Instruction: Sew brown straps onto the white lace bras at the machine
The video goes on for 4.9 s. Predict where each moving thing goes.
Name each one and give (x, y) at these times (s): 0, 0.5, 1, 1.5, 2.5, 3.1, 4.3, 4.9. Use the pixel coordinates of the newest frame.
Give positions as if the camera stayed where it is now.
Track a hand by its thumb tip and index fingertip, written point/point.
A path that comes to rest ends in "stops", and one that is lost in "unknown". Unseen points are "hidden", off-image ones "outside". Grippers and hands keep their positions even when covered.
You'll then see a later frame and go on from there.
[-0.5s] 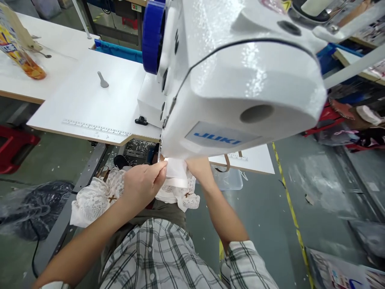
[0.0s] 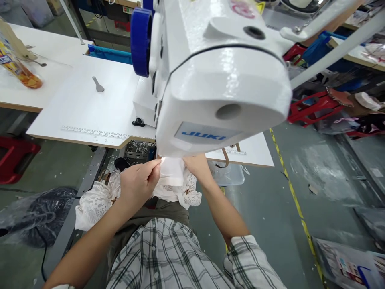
white lace bra: (176, 181) (176, 191) (184, 194) (176, 202) (189, 200) (185, 199) (180, 191) (188, 190)
brown strap: hidden (192, 170) (202, 217) (196, 209) (187, 196) (178, 199) hidden (174, 196)
left hand: (157, 166)/(159, 161) (163, 180)/(164, 170) (166, 196)/(168, 196) unknown
right hand: (176, 149)/(174, 148) (185, 174)/(182, 173) (178, 227)/(173, 234) (196, 191)/(196, 184) (186, 222)/(185, 222) (185, 221)/(185, 217) (195, 199)/(194, 195) (183, 197)/(182, 198)

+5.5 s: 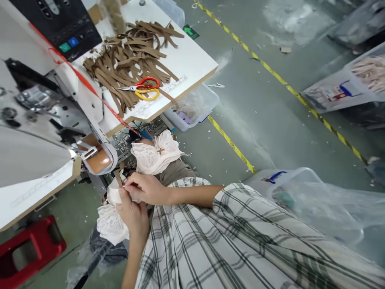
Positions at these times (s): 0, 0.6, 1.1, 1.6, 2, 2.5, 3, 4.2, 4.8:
white lace bra: (152, 159) (143, 164) (130, 173) (131, 172) (133, 172) (130, 171) (132, 170) (114, 180) (116, 176)
brown strap: (123, 178) (141, 170) (127, 185) (127, 178) (127, 179) (130, 175) (130, 173) hidden (103, 158)
left hand: (121, 189)/(127, 181) (128, 191)/(129, 186) (127, 188)/(131, 191) (132, 195)/(137, 197) (131, 192)/(131, 198) (131, 190)/(134, 191) (132, 188)/(132, 192) (120, 197)/(105, 176) (116, 187)/(108, 170)
right hand: (126, 189)/(127, 188) (147, 171)/(144, 173) (131, 186)/(128, 189) (136, 189)/(137, 192) (138, 189)/(140, 190) (140, 185)/(140, 180) (137, 186)/(141, 185) unknown

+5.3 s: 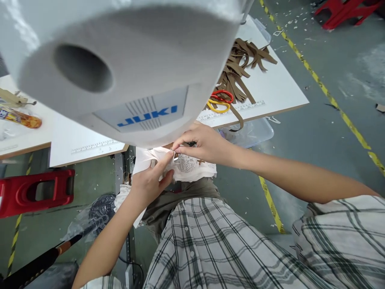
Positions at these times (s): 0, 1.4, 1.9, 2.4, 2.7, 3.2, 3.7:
white lace bra: (179, 165) (180, 161) (182, 161) (182, 159) (185, 158) (178, 164) (207, 174)
brown strap: (188, 144) hidden hidden hidden hidden hidden (198, 166)
left hand: (168, 171)/(169, 154) (171, 166)/(166, 150) (171, 166)/(165, 151) (173, 164)/(167, 147) (175, 164)/(168, 146) (189, 181)/(157, 154) (188, 201)/(196, 183)

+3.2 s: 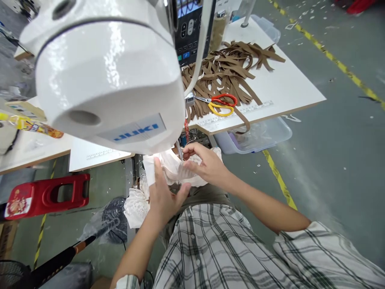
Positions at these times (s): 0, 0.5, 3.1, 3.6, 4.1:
white lace bra: (179, 169) (207, 179) (207, 172) (191, 180) (190, 175)
brown strap: hidden (197, 171) (174, 193) (170, 192) hidden
red and yellow scissors: (219, 104) (219, 104) hidden (223, 189) (198, 196)
left hand: (191, 185)/(159, 159) (188, 204)/(195, 187) (179, 178)/(180, 178) (172, 179)/(175, 185) (175, 184)/(177, 188)
right hand: (181, 164)/(183, 154) (202, 186)/(201, 188) unknown

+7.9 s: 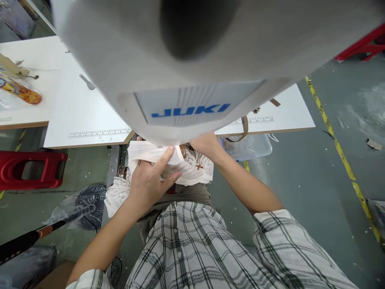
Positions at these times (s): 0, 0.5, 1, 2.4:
white lace bra: (177, 164) (178, 163) (182, 163) (194, 165)
brown strap: (183, 150) (183, 149) hidden (194, 157)
left hand: (176, 172)/(171, 147) (175, 171)/(170, 147) (178, 170)/(173, 147) (175, 164)/(155, 141)

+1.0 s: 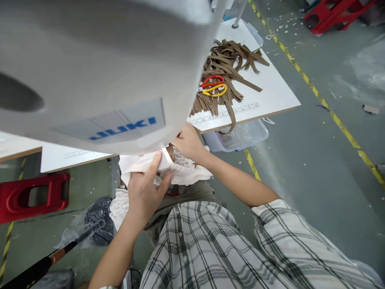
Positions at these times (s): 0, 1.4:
white lace bra: (171, 167) (183, 167)
left hand: (169, 174)/(159, 153) (165, 169)/(142, 150)

